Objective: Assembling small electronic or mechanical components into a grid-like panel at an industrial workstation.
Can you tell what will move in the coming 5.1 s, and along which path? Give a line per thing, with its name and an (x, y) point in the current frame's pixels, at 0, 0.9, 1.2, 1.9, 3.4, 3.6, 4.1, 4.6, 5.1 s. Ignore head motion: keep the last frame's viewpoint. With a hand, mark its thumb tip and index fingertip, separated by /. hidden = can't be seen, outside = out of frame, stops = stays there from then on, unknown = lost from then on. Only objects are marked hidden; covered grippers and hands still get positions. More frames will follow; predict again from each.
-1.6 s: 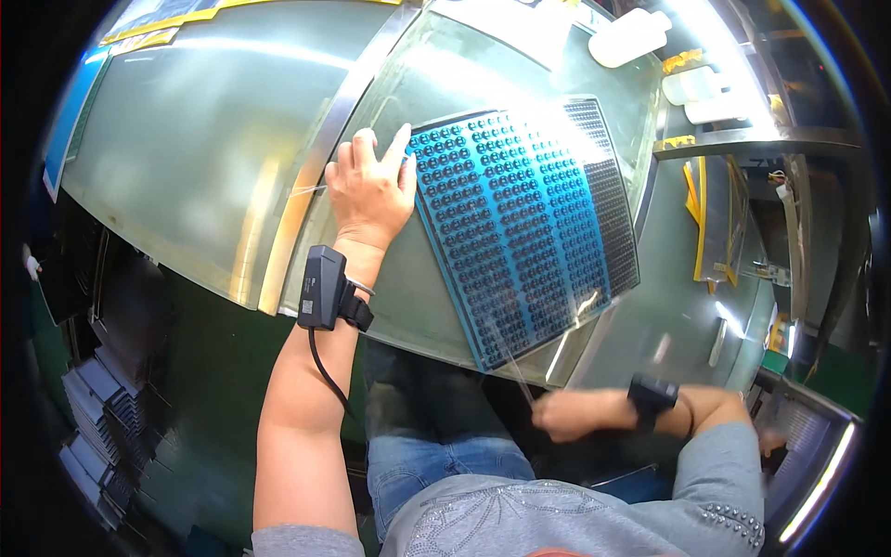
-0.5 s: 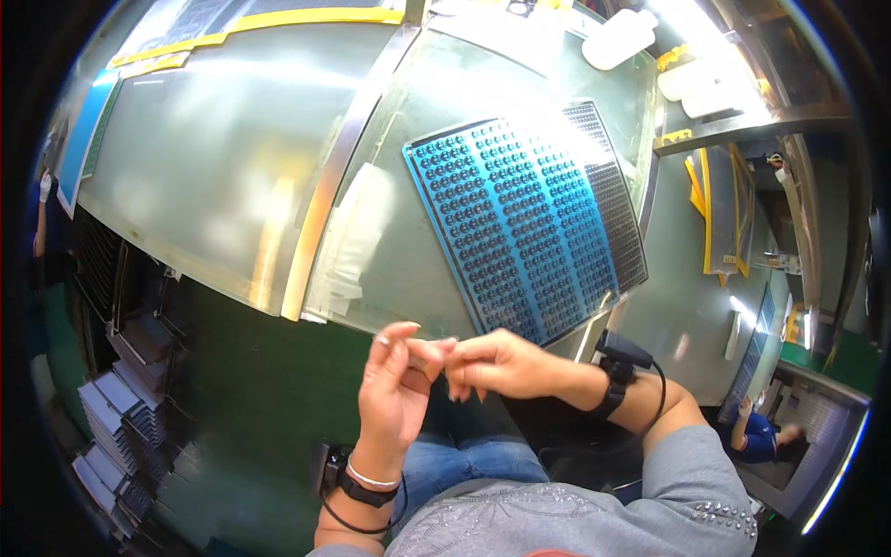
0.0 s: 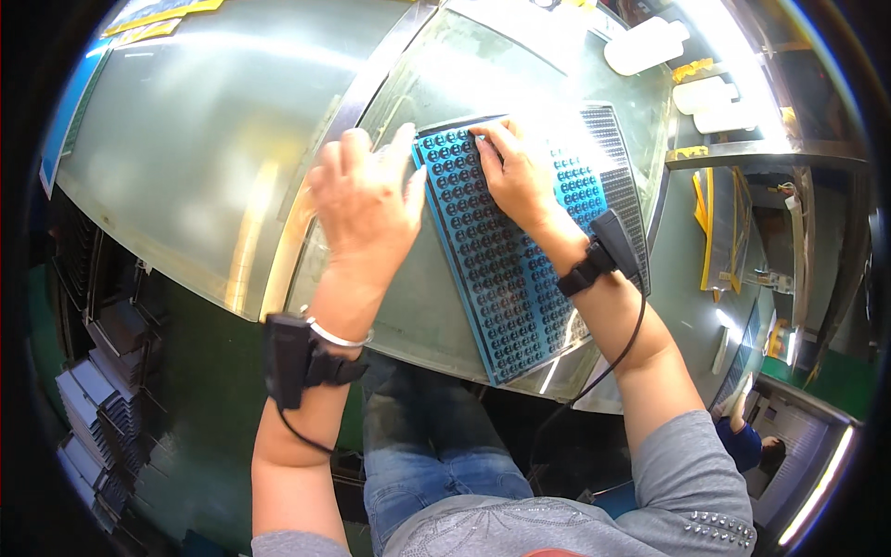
clear tape strip: hidden hidden (473, 157) (500, 321) hidden hidden hidden hidden hidden
left hand: (414, 172)/(408, 136) (445, 183)/(428, 142) (450, 185)/(429, 142) (437, 174)/(430, 141) (425, 237)/(386, 225) (502, 167)/(466, 180) (494, 163)/(513, 132) stops
right hand: (482, 145)/(477, 134) (479, 159)/(467, 149) (478, 161)/(476, 149) (543, 389)/(535, 381) (572, 177)/(569, 172) (543, 140)/(540, 130) (539, 144)/(538, 133) (551, 149)/(547, 134) (536, 156)/(536, 149)

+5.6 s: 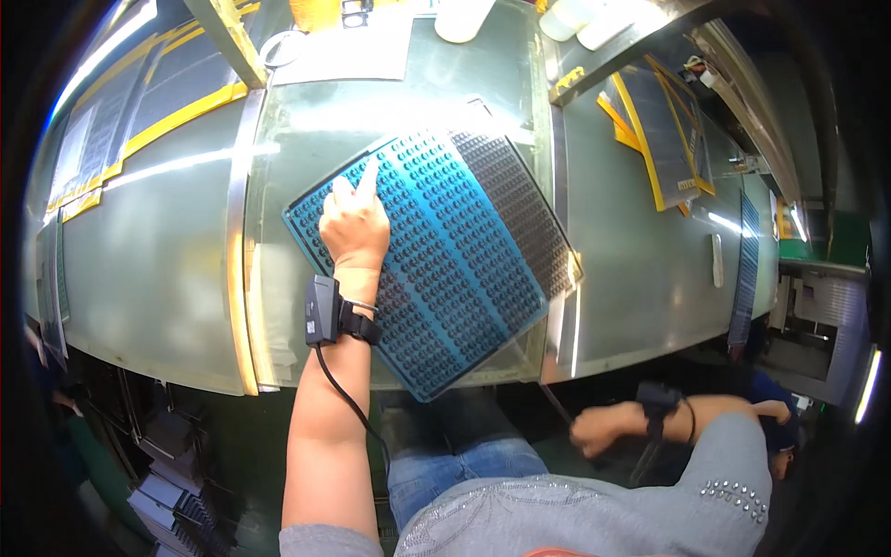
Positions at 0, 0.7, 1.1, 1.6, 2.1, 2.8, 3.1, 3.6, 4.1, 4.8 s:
clear tape strip: (548, 394) (505, 460) (364, 461) hidden hidden hidden hidden hidden hidden hidden
left hand: (367, 195)/(372, 160) (438, 378)/(469, 356) (319, 439)/(335, 439) (163, 378)/(170, 367) (147, 375)/(157, 370) (320, 302)/(302, 273) (300, 238)/(296, 208) stops
right hand: (588, 451)/(587, 442) (559, 481)/(558, 481) (382, 463)/(385, 464) (470, 395)/(469, 389) (446, 378)/(445, 337) (399, 339)/(397, 321) (319, 234)/(313, 224) (313, 229)/(307, 227) (317, 225)/(309, 224) (321, 233)/(315, 223)

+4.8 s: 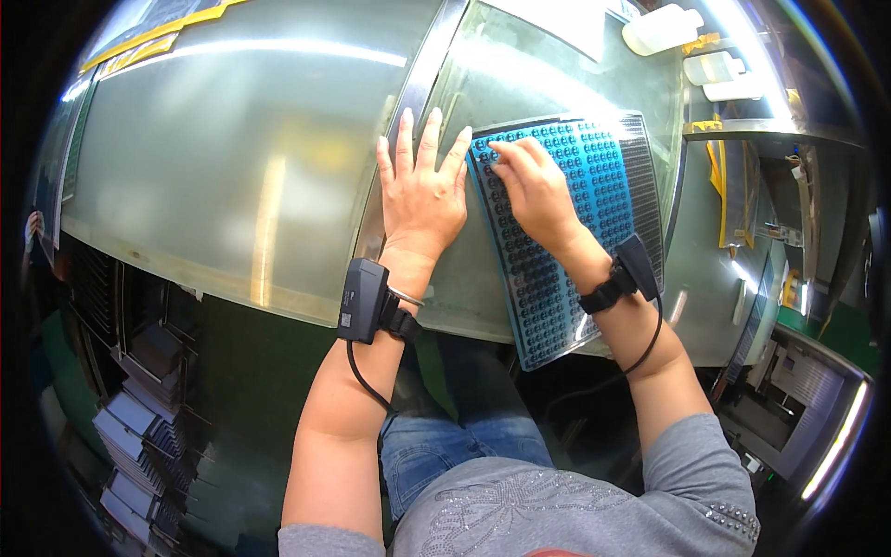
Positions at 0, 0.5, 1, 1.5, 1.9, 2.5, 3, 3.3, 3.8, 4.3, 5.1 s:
clear film sheet with black grid pattern: (557, 234) (557, 234) (557, 234) (557, 234) (557, 234) (557, 234) (557, 234) (557, 234) (566, 222) (775, 316) (727, 428)
clear tape strip: hidden (479, 162) (516, 360) (487, 378) (449, 399) (200, 251) hidden hidden hidden hidden hidden
left hand: (462, 165)/(467, 131) (456, 170)/(469, 138) (486, 187)/(473, 133) (510, 210)/(486, 148) (420, 387)/(431, 404) (182, 260)/(206, 239) (206, 323)/(218, 329) (451, 322)/(451, 325) (466, 316)/(455, 314) (512, 309)/(500, 244) (720, 408)/(744, 401)
right hand: (499, 168)/(499, 156) (486, 172)/(484, 164) (540, 422)/(537, 411) (581, 462)/(580, 469) (486, 406)/(479, 410) (533, 360)/(555, 310) (527, 349)/(536, 305) (508, 342)/(525, 299) (543, 302)/(538, 301) (794, 368)/(794, 360) (775, 445)/(768, 430)

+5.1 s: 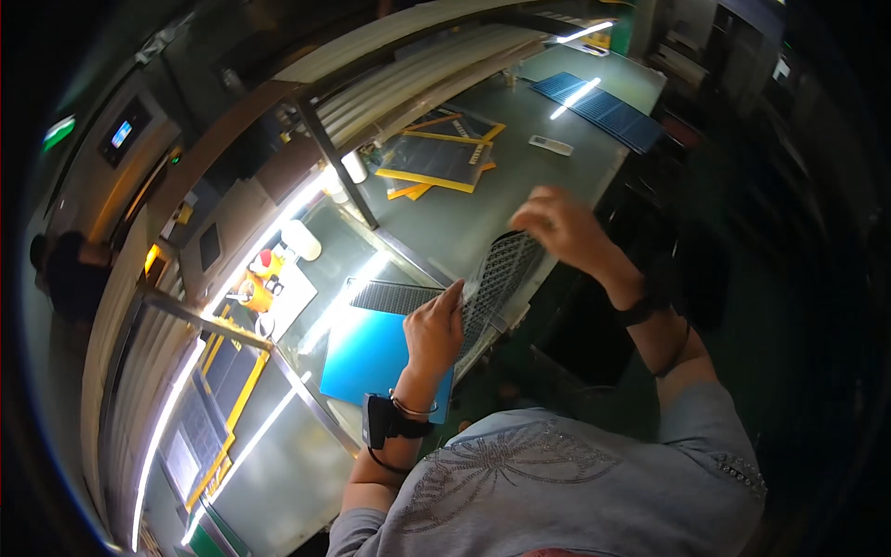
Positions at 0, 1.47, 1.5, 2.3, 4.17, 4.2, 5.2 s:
clear film sheet with black grid pattern: (490, 290) (465, 329) (467, 325) (479, 317) (484, 330) (484, 328) (436, 311)
left hand: (460, 304)/(461, 277) (481, 277)/(468, 250) (482, 278)/(468, 248) (496, 266)/(492, 265) (479, 273)/(468, 277) (475, 271)/(464, 276) (399, 266)/(392, 232)
right hand: (511, 226)/(517, 223) (531, 295)/(531, 292) (525, 291)/(527, 289) (509, 266)/(511, 261) (547, 218)/(547, 218) (554, 213)/(553, 214) (466, 250)/(467, 247)

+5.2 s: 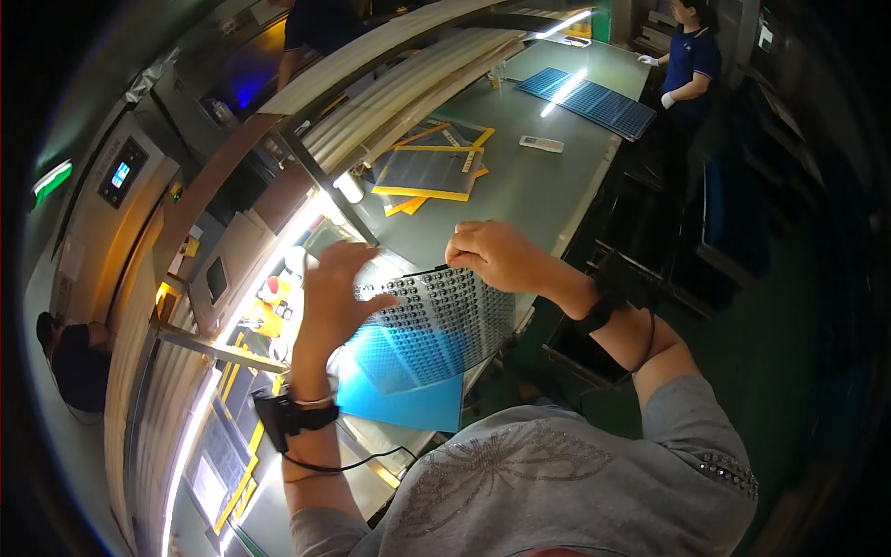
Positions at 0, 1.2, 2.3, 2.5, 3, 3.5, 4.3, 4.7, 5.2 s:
clear film sheet with black grid pattern: (432, 326) (465, 305) (456, 344) (488, 293) (418, 297) (359, 336) (402, 350) (416, 349) (431, 338)
left hand: (390, 287)/(380, 254) (458, 280)/(453, 278) (498, 282)/(484, 279) (494, 285)/(479, 284) (340, 304)/(348, 293) (284, 396)/(262, 381) (364, 297)/(361, 306) (371, 300)/(374, 303) (391, 300)/(392, 303)
right hand: (454, 264)/(454, 261) (477, 278)/(464, 263) (502, 215)/(511, 218) (539, 175)/(543, 179) (587, 227)/(579, 217) (432, 249)/(428, 252) (368, 286)/(373, 283) (382, 292)/(381, 282) (378, 280)/(379, 277)

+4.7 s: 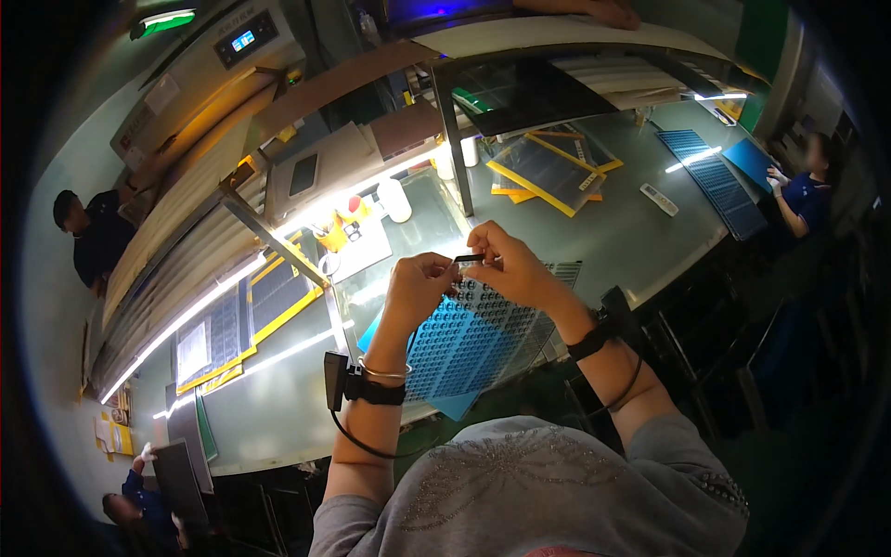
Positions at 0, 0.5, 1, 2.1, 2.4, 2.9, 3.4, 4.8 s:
clear film sheet with black grid pattern: (473, 334) (492, 330) (492, 346) (391, 338) (408, 340) (448, 310) (453, 334) (591, 239)
left hand: (454, 268)/(454, 271) (472, 276)/(470, 280) (476, 277)/(474, 281) (322, 311)/(326, 310) (350, 312)/(315, 274) (444, 286)/(439, 288) (459, 286)/(450, 286) (535, 226)/(535, 231)
right hand: (471, 266)/(474, 256) (472, 253)/(474, 250) (519, 227)/(514, 229) (446, 277)/(443, 258) (424, 289)/(423, 274) (459, 278)/(454, 273) (475, 281)/(470, 270) (675, 272)/(671, 256)

